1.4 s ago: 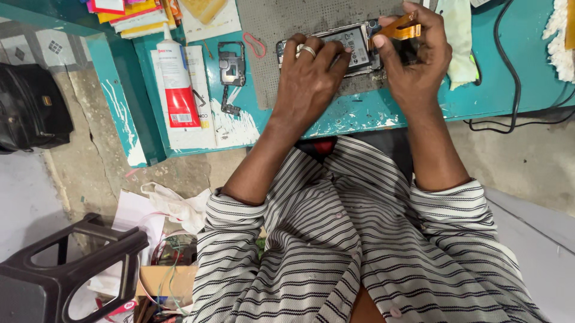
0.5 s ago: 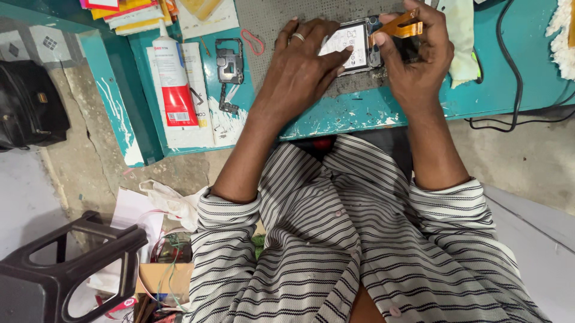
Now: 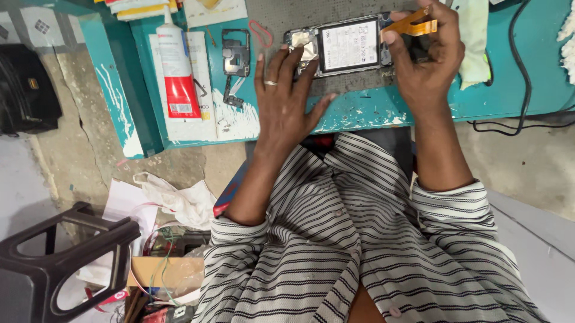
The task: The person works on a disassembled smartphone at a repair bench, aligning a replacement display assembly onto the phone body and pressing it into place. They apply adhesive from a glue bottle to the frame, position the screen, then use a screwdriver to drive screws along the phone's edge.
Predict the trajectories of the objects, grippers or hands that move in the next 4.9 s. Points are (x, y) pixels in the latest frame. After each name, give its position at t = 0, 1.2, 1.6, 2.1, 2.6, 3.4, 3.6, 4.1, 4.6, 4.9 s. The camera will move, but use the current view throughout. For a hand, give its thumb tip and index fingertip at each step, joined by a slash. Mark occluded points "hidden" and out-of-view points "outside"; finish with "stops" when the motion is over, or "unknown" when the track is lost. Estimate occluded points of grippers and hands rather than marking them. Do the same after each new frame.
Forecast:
orange and black flex cable: (413, 25) (413, 22) (406, 18) (348, 40) (348, 26) (347, 27) (346, 27) (352, 28) (347, 25) (343, 26)
left hand: (336, 92)/(315, 57) (392, 125)/(364, 42) (391, 132)/(360, 44) (352, 117)/(328, 68) (358, 127)/(326, 70) (362, 130)/(330, 72) stops
right hand: (387, 34)/(421, 4) (387, 31)/outside (390, 26)/outside (317, 94)/(313, 81) (318, 69)/(320, 37) (314, 63)/(315, 35) (313, 62)/(314, 35) (315, 61)/(317, 33) (331, 58)/(317, 23) (329, 58)/(314, 31)

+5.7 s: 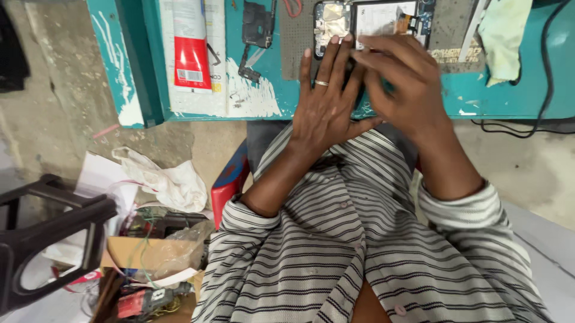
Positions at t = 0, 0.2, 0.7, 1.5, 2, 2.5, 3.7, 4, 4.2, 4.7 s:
orange and black flex cable: (401, 22) (401, 22) (379, 28) (378, 27) (386, 25) (382, 25) (393, 22) (397, 22) (398, 20) hidden
left hand: (386, 120)/(359, 55) (388, 121)/(362, 52) (390, 128)/(356, 63) (388, 104)/(354, 25) (389, 104)/(350, 23) (387, 105)/(346, 23) (383, 101)/(327, 23) (383, 100)/(328, 22) (381, 100)/(328, 23) (381, 104)/(326, 24)
right hand: (375, 63)/(367, 51) (413, 59)/(412, 50) (382, 67)/(380, 30) (375, 73)/(361, 33) (407, 53)/(427, 17) (385, 55)/(394, 17) (367, 67)/(355, 28) (366, 64)/(353, 25) (361, 57)/(352, 24) (352, 44)/(352, 28)

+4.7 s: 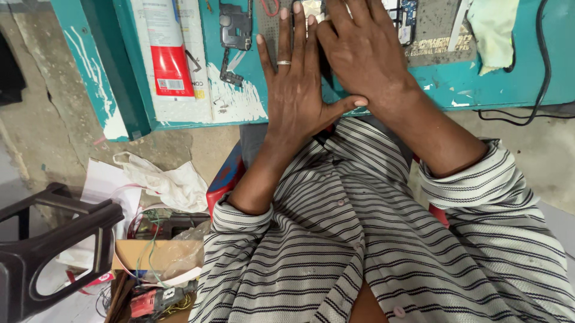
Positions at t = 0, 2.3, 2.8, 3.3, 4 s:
left hand: (367, 103)/(306, 22) (383, 126)/(331, 31) (384, 126)/(332, 31) (382, 127)/(325, 44) (301, 73)/(295, 54)

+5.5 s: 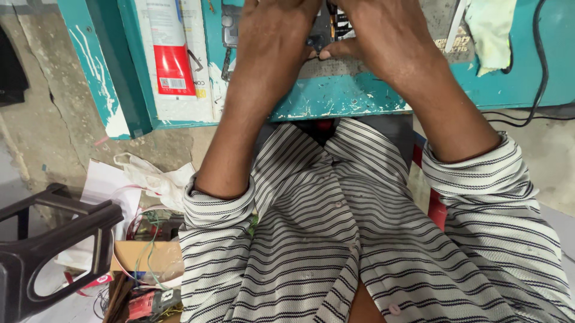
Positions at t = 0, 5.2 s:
left hand: (312, 47)/(316, 2) (387, 48)/(395, 4)
right hand: (331, 55)/(336, 3) (419, 50)/(455, 28)

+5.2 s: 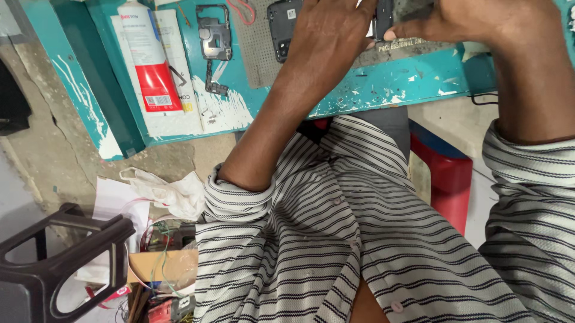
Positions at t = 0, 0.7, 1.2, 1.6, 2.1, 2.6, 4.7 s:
left hand: (371, 38)/outside (373, 32)/(376, 0) (372, 43)/(372, 9) (389, 36)/outside (333, 105)/(314, 102) (262, 87)/(246, 116) unknown

